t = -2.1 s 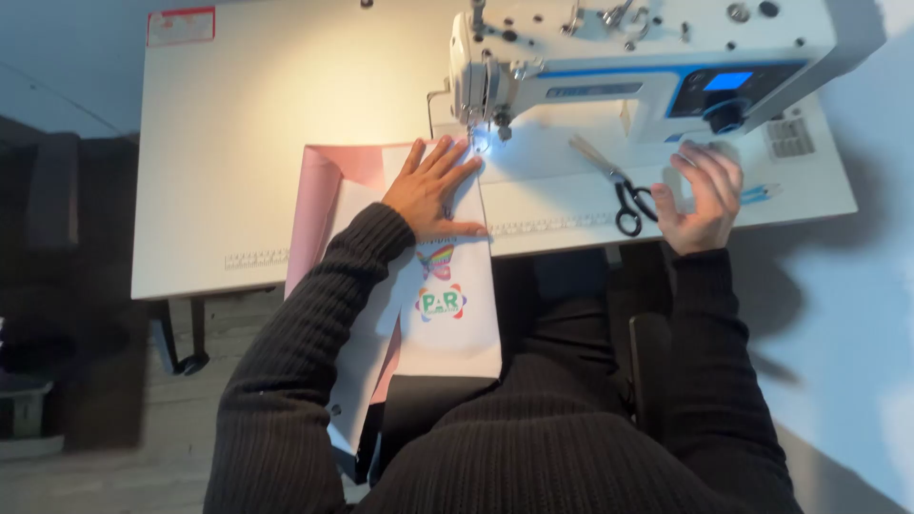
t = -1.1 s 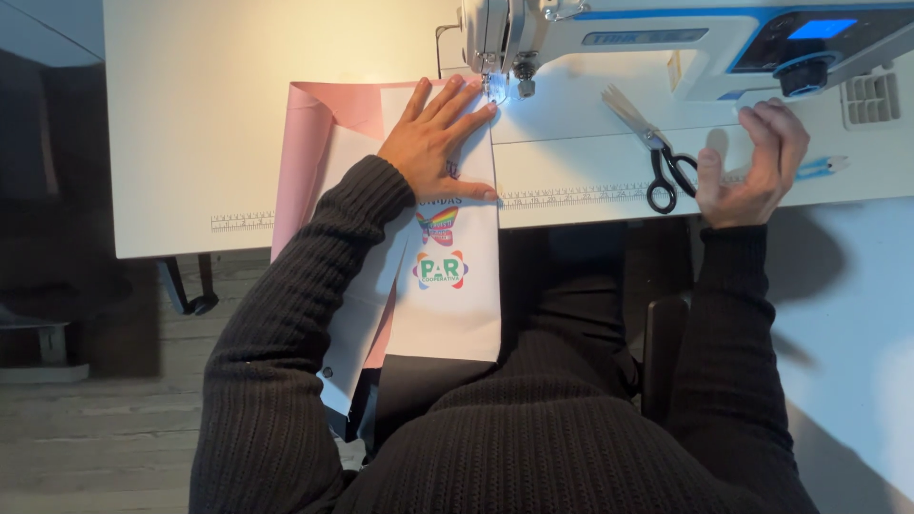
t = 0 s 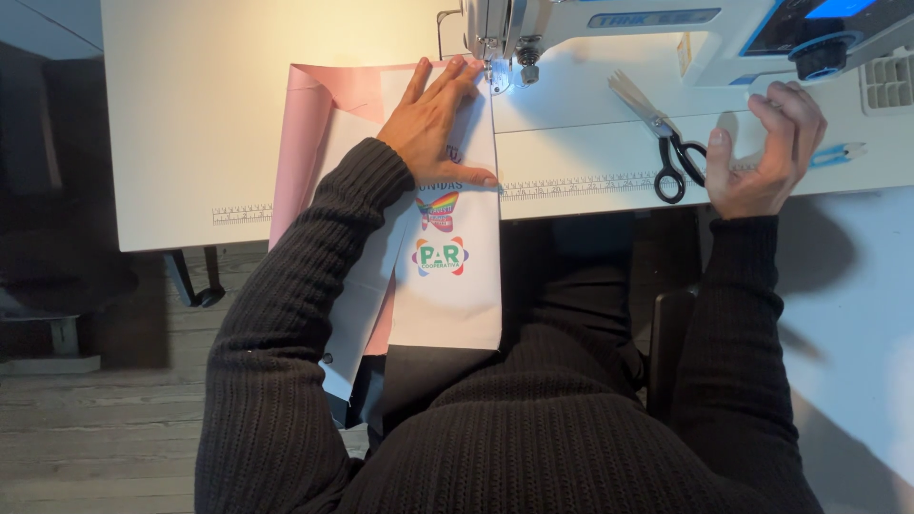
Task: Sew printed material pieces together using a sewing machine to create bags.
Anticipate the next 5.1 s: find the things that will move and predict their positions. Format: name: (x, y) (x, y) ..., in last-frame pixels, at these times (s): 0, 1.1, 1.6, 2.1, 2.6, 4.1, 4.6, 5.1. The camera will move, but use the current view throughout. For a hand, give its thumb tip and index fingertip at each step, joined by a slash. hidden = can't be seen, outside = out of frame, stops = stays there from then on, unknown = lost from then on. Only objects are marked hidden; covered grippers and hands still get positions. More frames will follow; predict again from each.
white, pink and black printed fabric bag: (403, 236) (399, 213) (398, 199) (396, 181) (396, 170) (392, 141) (395, 131) (386, 129)
left hand: (493, 187)/(471, 74) (490, 164)/(466, 54) (491, 147)/(472, 32) (455, 152)/(442, 96) (429, 159)/(417, 97) (425, 125)/(406, 57) (426, 113)/(403, 48) (445, 238)/(435, 179)
right hand: (719, 131)/(750, 109) (489, 280)/(492, 291) (488, 277)/(496, 290) (489, 272)/(486, 281) (493, 262)/(489, 275) (504, 254)/(524, 254) (487, 263)/(488, 233) (480, 261)/(481, 222)

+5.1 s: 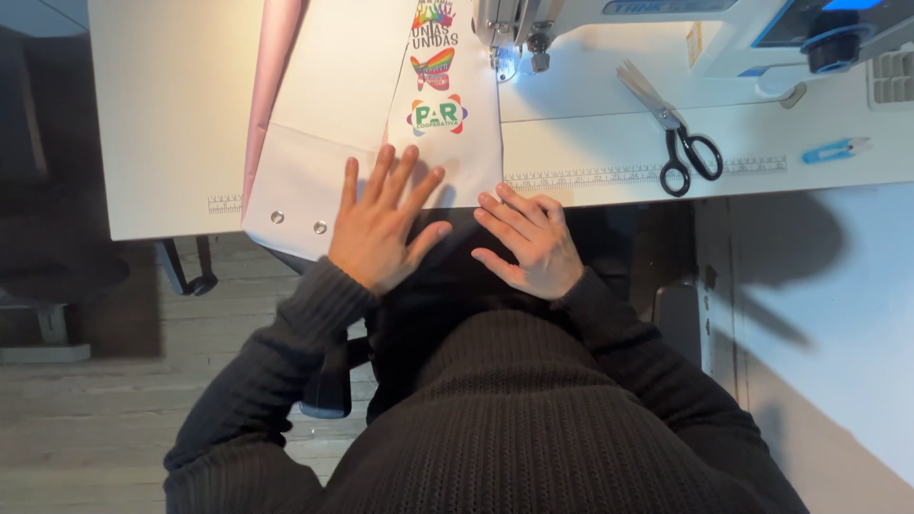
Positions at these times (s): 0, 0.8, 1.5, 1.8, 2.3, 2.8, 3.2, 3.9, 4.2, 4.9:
white, pink and black printed fabric bag: (386, 114) (383, 110) (378, 98) (375, 83) (373, 73) (372, 62) (375, 56) (371, 45) stops
left hand: (445, 228)/(436, 167) (449, 244)/(437, 174) (449, 237)/(432, 159) (446, 220)/(432, 146) (439, 200)/(430, 133) (438, 185)/(430, 117) (442, 175)/(432, 108) (441, 160)/(431, 91) (441, 151)/(430, 84) (442, 145)/(431, 77)
right hand: (480, 252)/(481, 212) (479, 246)/(482, 193) (474, 236)/(480, 175) (472, 229)/(478, 161) (466, 223)/(475, 148) (461, 211)/(478, 130) (462, 204)/(483, 124) (456, 196)/(484, 118) (491, 184)/(526, 105) (720, 129)/(740, 114)

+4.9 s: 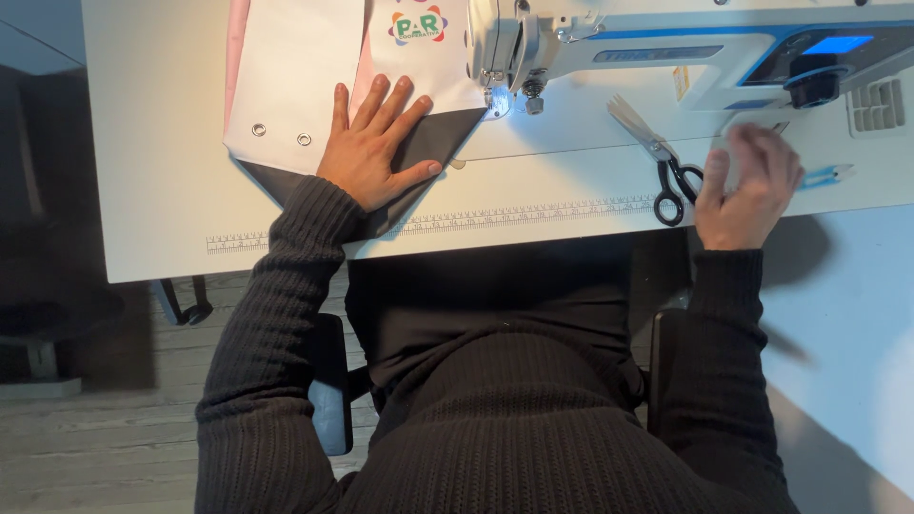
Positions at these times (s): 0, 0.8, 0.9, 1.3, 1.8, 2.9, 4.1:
white, pink and black printed fabric bag: (363, 67) (367, 58) (369, 61) (368, 68) (359, 76) (363, 58) (335, 93)
left hand: (438, 168)/(425, 99) (443, 166)/(429, 96) (446, 167)/(433, 99) (449, 169)/(436, 101) (440, 175)/(422, 105) (441, 161)/(424, 92) (420, 191)/(397, 124)
right hand: (712, 148)/(731, 133) (825, 163)/(870, 140) unknown

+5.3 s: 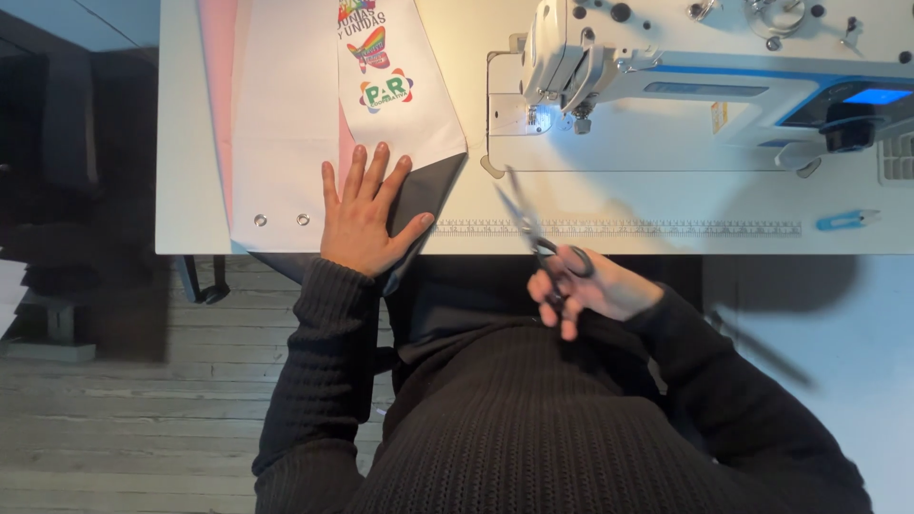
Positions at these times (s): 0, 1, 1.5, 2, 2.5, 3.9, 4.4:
white, pink and black printed fabric bag: (340, 128) (328, 101) (321, 99) (321, 99) (321, 99) (347, 180) (295, 218)
black-handled scissors: (536, 240) (601, 245) (687, 185) (699, 178) (699, 177) (710, 218) (710, 218)
left hand: (430, 218)/(406, 157) (407, 196)/(388, 135) (545, 186)/(523, 123) (549, 190)/(519, 124) (550, 171)/(510, 99) (255, 189)/(204, 180) (160, 235)/(145, 264)
right hand: (565, 248)/(548, 292) (604, 283)/(620, 278) (669, 217)/(699, 195) (650, 215)/(681, 194) (646, 222)/(674, 201) (434, 273)/(429, 219) (483, 244)/(468, 198)

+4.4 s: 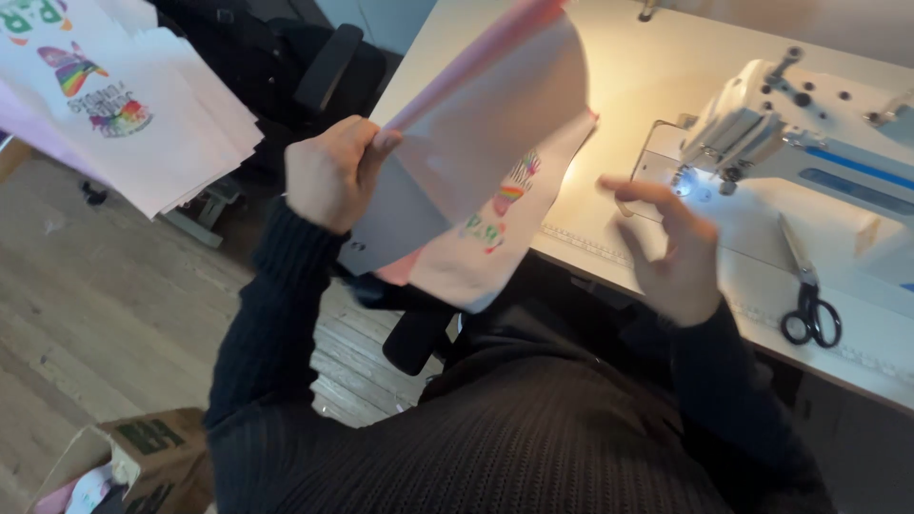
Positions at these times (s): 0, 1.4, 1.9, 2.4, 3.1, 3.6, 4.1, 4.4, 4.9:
white, pink and black printed fabric bag: (464, 171) (703, 358) (707, 357) (710, 362) (669, 336) (645, 323) (646, 332) (622, 357) (565, 409)
left hand: (397, 132)/(370, 151) (631, 350)/(646, 296) (655, 364)/(650, 334) (685, 364)/(670, 337) (592, 321)/(587, 296) (590, 300)/(585, 265) (592, 302)/(579, 277) (578, 336)/(556, 307) (483, 361)/(471, 334)

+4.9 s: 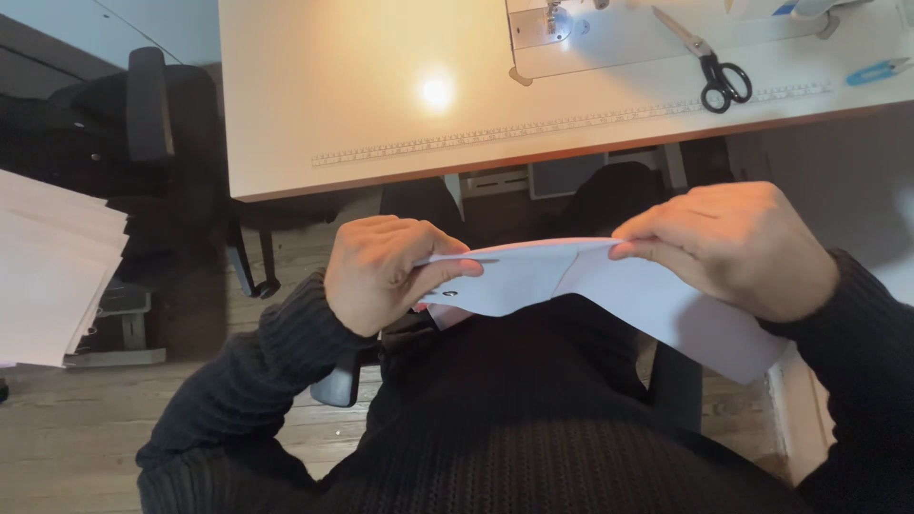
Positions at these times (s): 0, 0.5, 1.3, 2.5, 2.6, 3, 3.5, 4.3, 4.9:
white, pink and black printed fabric bag: (571, 271) (526, 305) (545, 322) (312, 137) (320, 122) (387, 126) (400, 120) (404, 141) (408, 160)
left hand: (474, 275)/(448, 259) (466, 301)/(454, 283) (465, 303)/(448, 281) (197, 21)/(182, 3) outside outside (487, 49)/(483, 41) (496, 84)/(484, 73) (498, 120)/(490, 111)
right hand: (628, 262)/(630, 245) (553, 308)/(552, 259) (531, 303)/(532, 280) (563, 211)/(564, 196) (536, 188)/(535, 186) (508, 197)/(510, 203) (500, 220)/(495, 223) (511, 177)/(503, 183) (517, 184)/(506, 170)

